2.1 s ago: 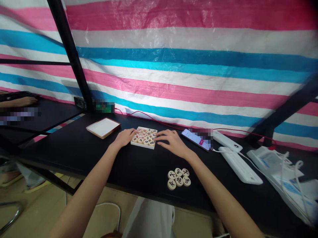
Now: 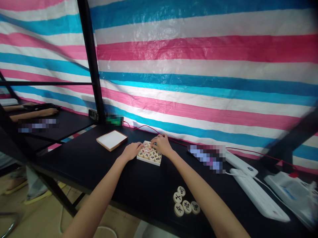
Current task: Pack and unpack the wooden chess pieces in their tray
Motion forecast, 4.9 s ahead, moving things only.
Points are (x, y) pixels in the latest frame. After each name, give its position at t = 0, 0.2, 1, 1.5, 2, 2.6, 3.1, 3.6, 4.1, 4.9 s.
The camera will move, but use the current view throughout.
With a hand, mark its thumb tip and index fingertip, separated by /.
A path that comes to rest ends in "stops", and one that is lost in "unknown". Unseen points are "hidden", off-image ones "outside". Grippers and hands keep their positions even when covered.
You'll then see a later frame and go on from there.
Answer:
round wooden chess piece: (181, 191) (181, 191) (177, 181) (164, 155) (151, 147) hidden hidden hidden hidden hidden
round wooden chess piece: (177, 197) (177, 197) (177, 197) (177, 197) (177, 197) (177, 197) (177, 197) (171, 182) (155, 151) (149, 151)
right hand: (150, 145)/(152, 146) (156, 143)/(154, 143) (181, 186)/(175, 181) (163, 158)/(165, 157) (148, 149)/(149, 149) (155, 150)/(152, 150) (184, 199)/(175, 197) (174, 189)/(171, 184) (154, 154)/(155, 152) (149, 152)/(149, 151)

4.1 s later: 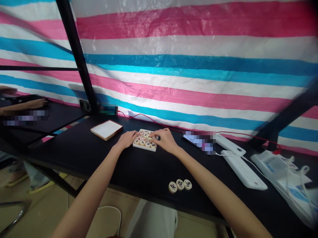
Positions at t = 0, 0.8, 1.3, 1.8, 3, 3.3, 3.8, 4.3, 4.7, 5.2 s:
round wooden chess piece: (173, 187) (173, 187) (173, 187) (173, 187) (141, 135) (140, 137) hidden hidden hidden hidden
round wooden chess piece: (180, 184) (180, 184) (180, 184) (180, 184) (180, 184) (180, 184) (180, 184) (180, 184) (170, 178) (159, 156)
right hand: (150, 141)/(151, 139) (145, 139)/(145, 138) (145, 140)/(145, 141) (161, 164)/(157, 162) (139, 135)/(140, 134) (137, 137)/(139, 136) (148, 138)/(145, 137) (188, 197)/(180, 186) (174, 182)/(173, 181) (158, 158)/(160, 157)

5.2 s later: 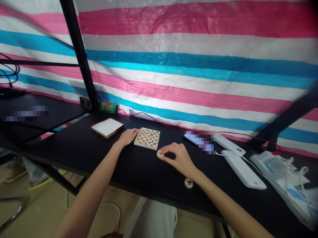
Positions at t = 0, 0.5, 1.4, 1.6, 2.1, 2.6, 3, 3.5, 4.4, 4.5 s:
wooden chess box lid: (107, 127) (107, 127) (107, 127) (107, 127) (107, 127) (107, 127) (107, 127) (107, 127) (111, 113) (118, 107)
round wooden chess piece: (160, 154) (143, 131) hidden hidden hidden hidden hidden hidden hidden hidden
round wooden chess piece: (189, 183) (189, 183) (189, 183) (189, 183) (184, 179) (155, 132) (143, 128) (142, 130) hidden hidden
left hand: (139, 130)/(139, 133) (138, 129)/(139, 133) (139, 129)/(139, 133) (139, 130)/(138, 133) (139, 130)/(138, 134) (139, 130)/(139, 134) (139, 130)/(139, 134) (139, 130)/(139, 134) (120, 123)/(121, 120) (125, 121)/(124, 118)
right hand: (160, 156)/(162, 155) (140, 131)/(142, 131) (164, 144)/(159, 142) (194, 183)/(187, 177) (186, 184)/(185, 183) (153, 133)/(154, 132) (142, 127)/(144, 129) (143, 127)/(143, 131) (172, 137)/(168, 138) (168, 140)/(164, 141)

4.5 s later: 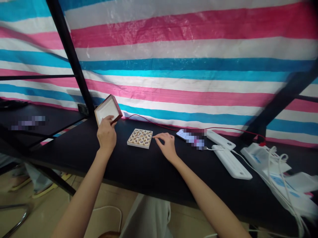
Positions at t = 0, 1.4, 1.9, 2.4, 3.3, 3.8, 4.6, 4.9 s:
wooden chess box lid: (108, 110) (140, 137) (140, 138) (140, 138) (140, 138) (143, 135) (125, 112) (115, 130)
right hand: (156, 138)/(153, 139) (143, 140)/(149, 132) (158, 136)/(164, 131) (158, 134)/(161, 129) (155, 131)/(160, 128) (151, 131)/(155, 124) (155, 131)/(155, 127) (155, 132)/(152, 130)

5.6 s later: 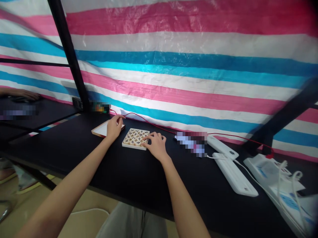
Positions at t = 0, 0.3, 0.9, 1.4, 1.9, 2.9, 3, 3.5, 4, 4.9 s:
round wooden chess piece: (145, 143) (143, 143) (143, 143) (150, 138) (154, 143) hidden hidden (154, 144) (152, 138) (151, 136)
round wooden chess piece: hidden hidden hidden hidden hidden (145, 140) (149, 136) (159, 144) (156, 139) (156, 137)
left hand: (121, 119)/(125, 119) (116, 119)/(120, 118) (124, 123)/(127, 123) (125, 124)/(128, 125) (127, 126)/(130, 127) stops
right hand: (142, 141)/(143, 141) (141, 143)/(143, 142) (141, 144)/(143, 142) (148, 138)/(148, 137) (153, 140)/(153, 137) (144, 139)/(146, 137) (149, 137)/(151, 134) (156, 147)/(156, 141) (152, 139)/(152, 136) (154, 138)/(155, 132)

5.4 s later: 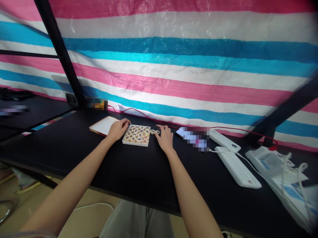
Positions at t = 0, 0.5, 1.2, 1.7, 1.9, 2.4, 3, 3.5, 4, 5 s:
round wooden chess piece: hidden (147, 133) (163, 129) (162, 133) (162, 133) hidden hidden (162, 133) (162, 133) hidden
round wooden chess piece: hidden hidden hidden hidden hidden (147, 131) (149, 127) (168, 133) stops
right hand: (156, 132)/(156, 126) (147, 132)/(148, 131) (162, 129)/(163, 127) (162, 134)/(162, 130) (162, 134)/(162, 129) (147, 132)/(147, 126) (151, 128)/(151, 125) (169, 135)/(169, 130) (167, 133)/(168, 127) (146, 133)/(147, 132)

